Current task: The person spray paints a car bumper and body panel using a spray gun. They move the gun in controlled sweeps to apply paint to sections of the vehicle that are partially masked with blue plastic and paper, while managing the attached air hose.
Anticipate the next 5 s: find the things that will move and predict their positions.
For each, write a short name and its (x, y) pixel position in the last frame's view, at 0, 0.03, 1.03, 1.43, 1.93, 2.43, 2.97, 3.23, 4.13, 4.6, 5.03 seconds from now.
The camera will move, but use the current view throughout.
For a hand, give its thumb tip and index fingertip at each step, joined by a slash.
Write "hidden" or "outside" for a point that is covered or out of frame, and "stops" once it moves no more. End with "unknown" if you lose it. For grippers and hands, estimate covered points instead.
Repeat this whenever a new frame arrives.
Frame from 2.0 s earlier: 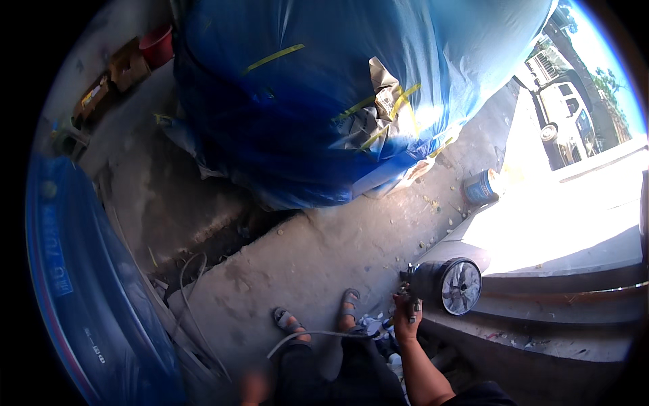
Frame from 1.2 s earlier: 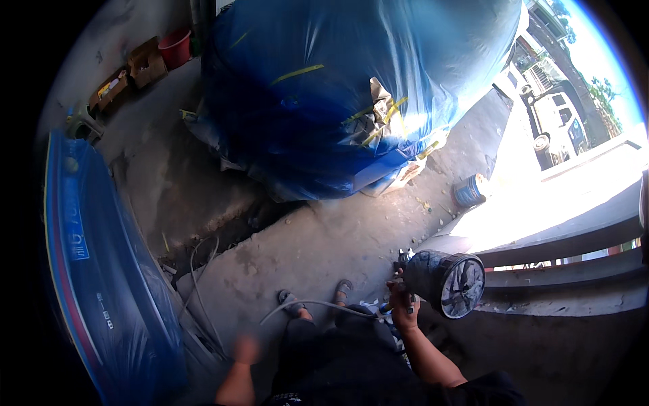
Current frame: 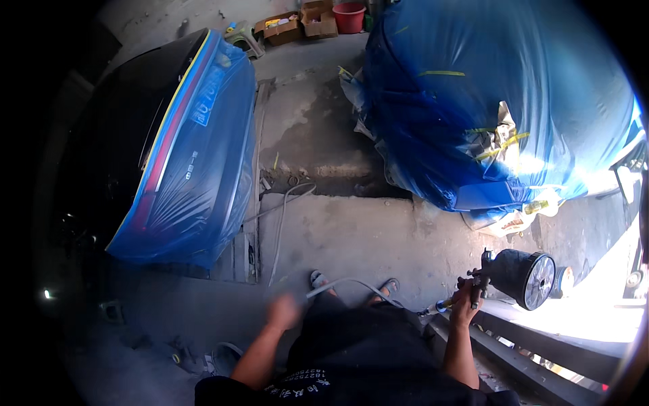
paint spray gun with black cup: (504, 276) (502, 273) (360, 256) (330, 271) (285, 337) (269, 358) (271, 373) (252, 364) (202, 338) (180, 334) (179, 334)
gray air hose: (330, 285) (326, 287) (251, 289) (255, 282) (245, 290) (233, 296) (217, 306) (204, 303) (190, 306) (188, 276) (196, 271)
left hand: (293, 303)/(290, 297) (292, 307)/(288, 301) (222, 319)/(220, 318) (214, 303)/(213, 301) (204, 296)/(205, 292) (195, 290)/(198, 287) (185, 298)/(188, 295) (180, 303)/(181, 296) (165, 303)/(166, 300) (167, 300)/(168, 298) (171, 296)/(171, 292)
right hand: (467, 280)/(473, 270) (466, 278)/(471, 268) (319, 259)/(327, 244) (297, 270)/(295, 261) (270, 332)/(271, 324) (256, 355)/(256, 347) (250, 368)/(249, 361) (236, 361)/(232, 351) (193, 339)/(193, 334) (177, 338)/(179, 334) (177, 340)/(177, 336)

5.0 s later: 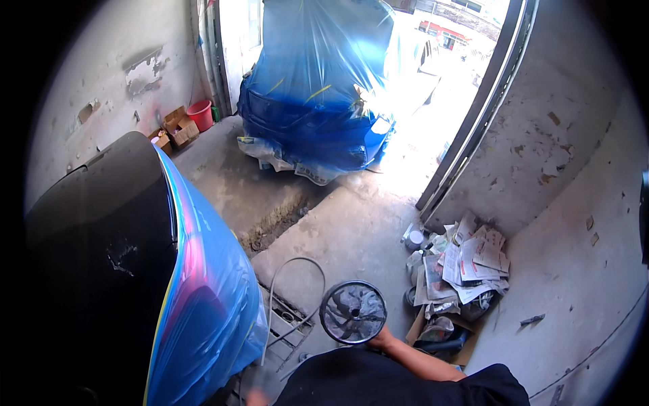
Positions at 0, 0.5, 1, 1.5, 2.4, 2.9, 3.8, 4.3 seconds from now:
paint spray gun with black cup: (353, 313) (348, 314) (350, 314) (356, 310) (342, 295) (301, 316) outside outside
gray air hose: (268, 335) (266, 336) (266, 349) (264, 359) (297, 387) outside outside outside
left hand: (268, 393)/(260, 393) (268, 394)/(261, 394) (268, 394)/(262, 394) (274, 399)/(267, 394) outside outside outside outside
right hand: (356, 328)/(352, 321) (351, 329)/(347, 322) (352, 328)/(348, 322) (354, 330)/(350, 324) (344, 318)/(339, 313) (318, 337)/(307, 332) outside outside

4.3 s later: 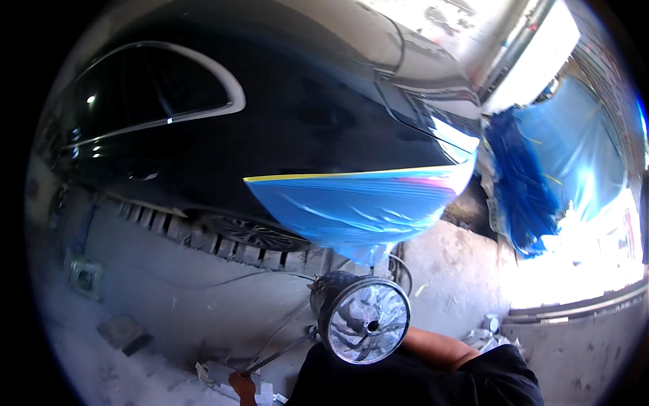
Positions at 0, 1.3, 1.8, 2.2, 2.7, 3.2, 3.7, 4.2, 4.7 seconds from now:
paint spray gun with black cup: (353, 315) (450, 259) (460, 248) (460, 245) (457, 253) (426, 283) (362, 261) (268, 274) (170, 249)
gray air hose: (279, 354) (364, 275) (369, 272) (371, 270) (370, 269) (353, 351) (319, 375) (262, 402) (183, 379)
left hand: (247, 373)/(246, 373) (340, 347)/(325, 347) (354, 343)/(338, 344) (357, 342)/(341, 343) (359, 346)/(343, 349) (345, 369)/(341, 370) (290, 405)/(288, 403) outside (163, 394)/(160, 390)
right hand: (350, 321)/(344, 308) (462, 264)/(455, 245) (469, 256)/(461, 237) (470, 253)/(461, 234) (467, 255)/(458, 237) (439, 276)/(429, 265) (361, 300)/(355, 298) (265, 315)/(259, 308) (178, 284)/(177, 283)

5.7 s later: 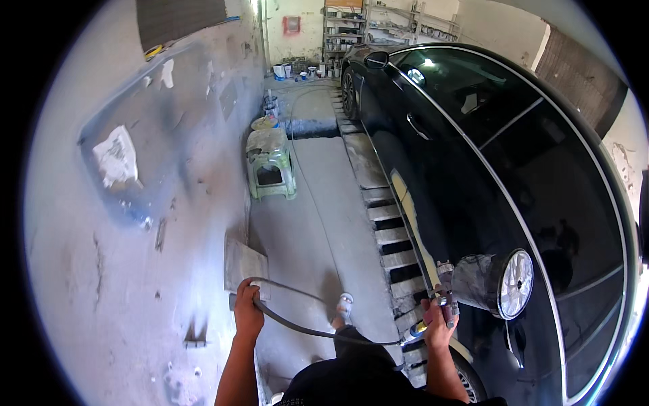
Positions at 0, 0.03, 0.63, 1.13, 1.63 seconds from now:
paint spray gun with black cup: (477, 284) (472, 275) (420, 144) (388, 99) (366, 73)
gray air hose: (301, 330) (301, 320) (300, 195) (301, 135) (303, 96)
left hand: (255, 293)/(257, 289) (257, 284)/(259, 280) (268, 172)/(271, 168) (285, 121)/(286, 120) (288, 85)/(288, 84)
right hand: (436, 301)/(438, 296) (432, 293)/(434, 288) (394, 159)/(394, 158) (367, 109)/(368, 108) (350, 80)/(349, 81)

